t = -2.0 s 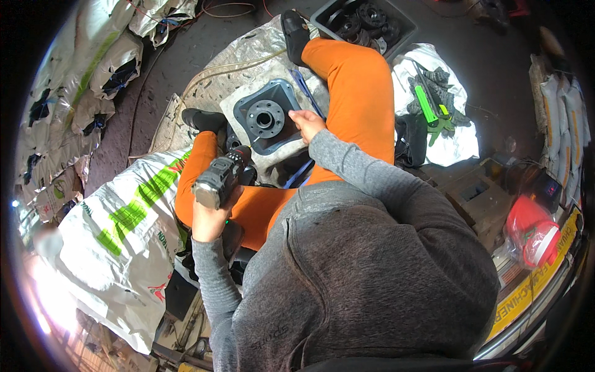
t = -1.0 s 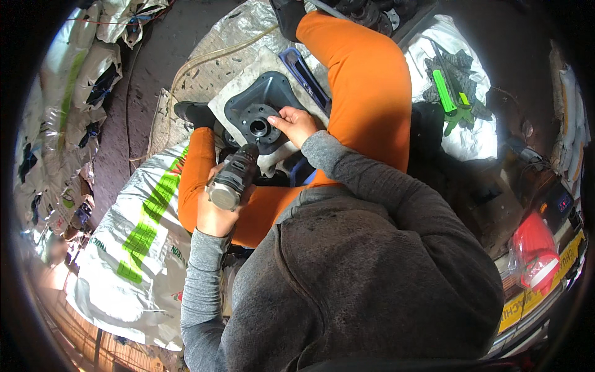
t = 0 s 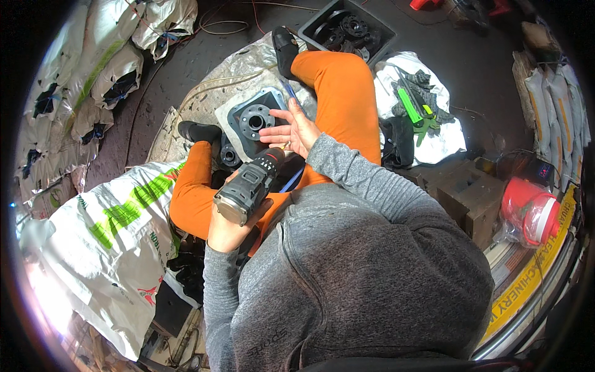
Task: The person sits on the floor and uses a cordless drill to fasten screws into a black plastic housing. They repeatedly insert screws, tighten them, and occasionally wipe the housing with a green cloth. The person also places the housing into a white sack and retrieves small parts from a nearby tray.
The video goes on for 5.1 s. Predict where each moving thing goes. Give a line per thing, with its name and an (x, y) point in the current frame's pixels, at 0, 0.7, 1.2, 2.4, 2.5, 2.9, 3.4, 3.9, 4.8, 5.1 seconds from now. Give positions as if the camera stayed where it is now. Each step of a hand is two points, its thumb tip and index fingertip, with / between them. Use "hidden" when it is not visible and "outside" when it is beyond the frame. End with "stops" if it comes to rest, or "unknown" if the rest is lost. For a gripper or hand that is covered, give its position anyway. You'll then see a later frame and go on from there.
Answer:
cordless drill: (248, 188) (232, 188) (232, 183) (250, 139) (250, 139) (247, 135) (240, 194) (240, 203) (202, 207) (214, 214)
left hand: (268, 205)/(252, 178) (253, 207)/(241, 190) (253, 202)/(240, 185) (261, 158)/(249, 137) (262, 158)/(247, 135) (260, 155)/(248, 139) (242, 188)/(233, 173) (239, 193)/(230, 182) (235, 188)/(225, 178) (235, 233)/(224, 218)
right hand: (295, 98)/(271, 114) (284, 116)/(271, 134) (275, 128)/(270, 140) (262, 146)/(267, 149) (262, 146)/(266, 148) (262, 147)/(267, 145) (306, 121)/(296, 117) (335, 110)/(332, 107) (287, 97)/(278, 96) (266, 140)/(258, 142)

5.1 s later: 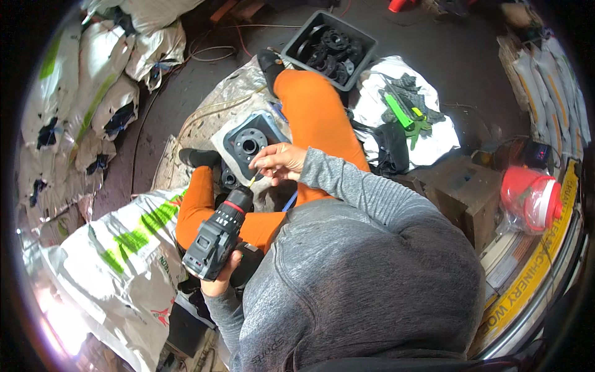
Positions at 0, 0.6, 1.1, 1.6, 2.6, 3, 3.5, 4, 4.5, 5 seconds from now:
cordless drill: (217, 236) (218, 236) (218, 173) (225, 147) (225, 188) (257, 256) (233, 311) stops
black plastic housing with round flange: (253, 145) (253, 145) (252, 147) (254, 148) (251, 145) (213, 166) (219, 276) (232, 261) stops
white woven sack with green print: (119, 270) (119, 270) (119, 270) (119, 270) (119, 270) (119, 270) (119, 270) (122, 266) (151, 241) (145, 240)
single silver screw: (256, 175) (258, 180) (248, 139) hidden hidden hidden hidden hidden hidden hidden
left hand: (238, 253)/(227, 239) (236, 251)/(227, 237) (235, 187)/(225, 174) (239, 165)/(229, 155) (245, 200)/(235, 180) (269, 273)/(235, 245) (222, 302)/(220, 303) (123, 353)/(112, 350) (177, 284)/(162, 287) (115, 275)/(99, 279)
right hand: (258, 163)/(252, 166) (261, 171)/(258, 176) (260, 138)/(263, 129) (254, 151)/(251, 140) (258, 144)/(254, 134) (219, 159)/(206, 146) (147, 268)/(129, 245) (88, 308)/(84, 298) (124, 248)/(126, 205) (118, 219)/(108, 213)

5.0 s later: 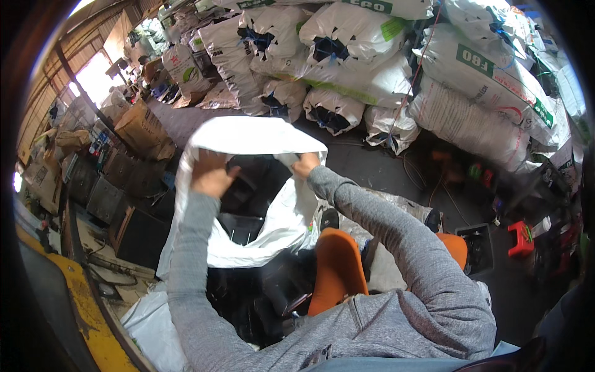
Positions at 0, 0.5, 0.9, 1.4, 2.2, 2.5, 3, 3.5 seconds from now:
white woven sack with green print: (251, 191) (264, 201) (248, 189) (263, 196) (259, 195) (251, 199) (252, 191) (250, 185)
left hand: (234, 169)/(221, 145) (218, 171)/(218, 163) (195, 198)/(181, 177) (191, 207)/(190, 209) (193, 204)/(197, 206) (162, 198)/(166, 196) (240, 257)/(242, 241) (261, 199)/(258, 192)
right hand: (290, 162)/(289, 148) (315, 165)/(304, 143) (251, 143)/(237, 139) (285, 120)/(279, 117) (282, 200)/(276, 192) (307, 204)/(300, 198) (317, 171)/(304, 156) (380, 232)/(385, 212)

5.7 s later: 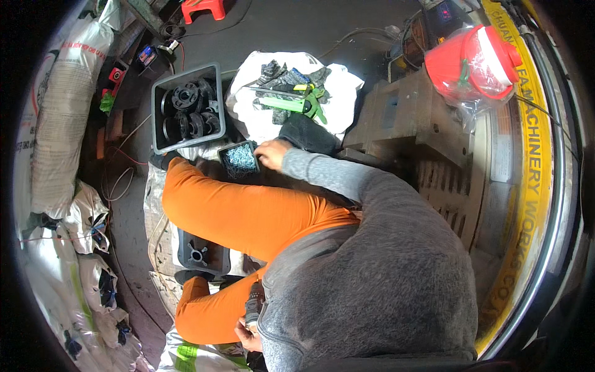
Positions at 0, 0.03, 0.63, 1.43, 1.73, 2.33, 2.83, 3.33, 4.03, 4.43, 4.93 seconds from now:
small black tray of screws: (240, 159) (240, 159) (240, 159) (240, 159) (240, 159) (240, 159) (240, 159) (244, 158) (268, 145) (263, 81) (256, 85)
green utility knife and hand tools: (292, 102) (292, 102) (304, 96) (321, 101) (312, 101) (317, 114) stops
grey work gloves: (290, 81) (290, 81) (290, 81) (290, 81) (290, 81) (303, 83) (299, 78) (313, 80) stops
left hand: (244, 323)/(242, 323) (245, 324)/(242, 323) (244, 312)/(237, 311) (257, 318)/(245, 316) (262, 322)/(250, 318) (257, 322)/(251, 321) (245, 321)/(248, 322) (246, 321)/(250, 322) (244, 316)/(244, 313) (248, 316)/(249, 318) (244, 317)/(247, 317)
right hand: (263, 164)/(256, 153) (259, 167)/(253, 158) (262, 113)/(259, 96) (317, 104)/(328, 97) (307, 106)/(316, 87) (267, 114)/(273, 89) (258, 100)/(271, 80) (256, 163)/(260, 154) (286, 144)/(287, 140) (279, 84)/(281, 79) (271, 88)/(276, 82)

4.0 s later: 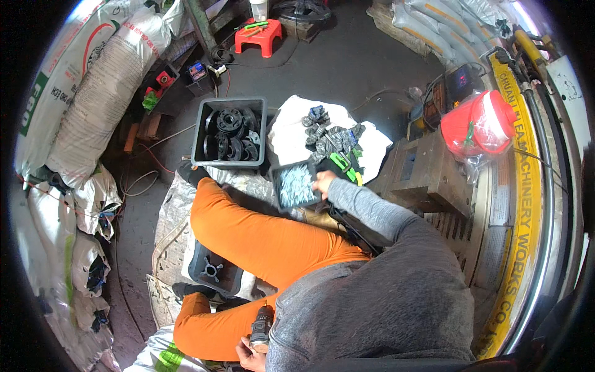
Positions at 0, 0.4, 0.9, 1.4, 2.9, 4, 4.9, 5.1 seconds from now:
black plastic housing: (214, 270) (214, 270) (214, 270) (214, 270) (214, 270) (227, 259) (223, 254) (223, 254)
small black tray of screws: (296, 185) (301, 126) (296, 128) (294, 125) (282, 132) stops
round black flange with holes: hidden hidden hidden hidden hidden (214, 241) (225, 254) (225, 255)
left hand: (241, 339)/(241, 337) (246, 339)/(246, 342) (244, 338)/(246, 340) (245, 338)/(247, 340) (252, 342)/(256, 345) (233, 260)/(207, 256) (217, 263)/(213, 260) (213, 262)/(209, 259)
right hand: (311, 188)/(312, 184) (313, 133)/(315, 128) (306, 135)/(310, 130) (303, 127)/(307, 126) (248, 111)/(251, 107) (213, 223)/(211, 221) (226, 241)/(224, 237) (229, 246)/(229, 239)

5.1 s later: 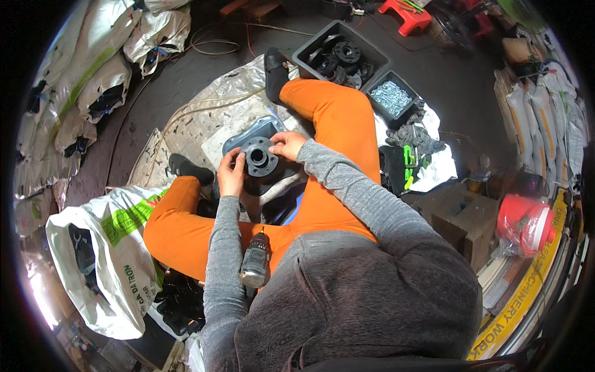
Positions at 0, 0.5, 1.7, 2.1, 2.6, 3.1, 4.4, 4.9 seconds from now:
handful of silver screws: hidden hidden hidden (387, 88) (399, 93) (400, 92) (396, 93) (395, 93)
left hand: (241, 155)/(238, 150) (222, 151)/(216, 145) (221, 157)/(214, 150) (222, 156)/(217, 148) (225, 157)/(222, 150) (226, 158)/(223, 152) (228, 158)/(228, 154) (217, 202)/(214, 188)
right hand: (268, 151)/(270, 146) (396, 100)/(396, 89) (380, 103)/(373, 89) (386, 94)/(384, 86) (404, 83)/(398, 83) (404, 86)/(398, 81) (401, 86)/(394, 79) (399, 86)/(392, 75)

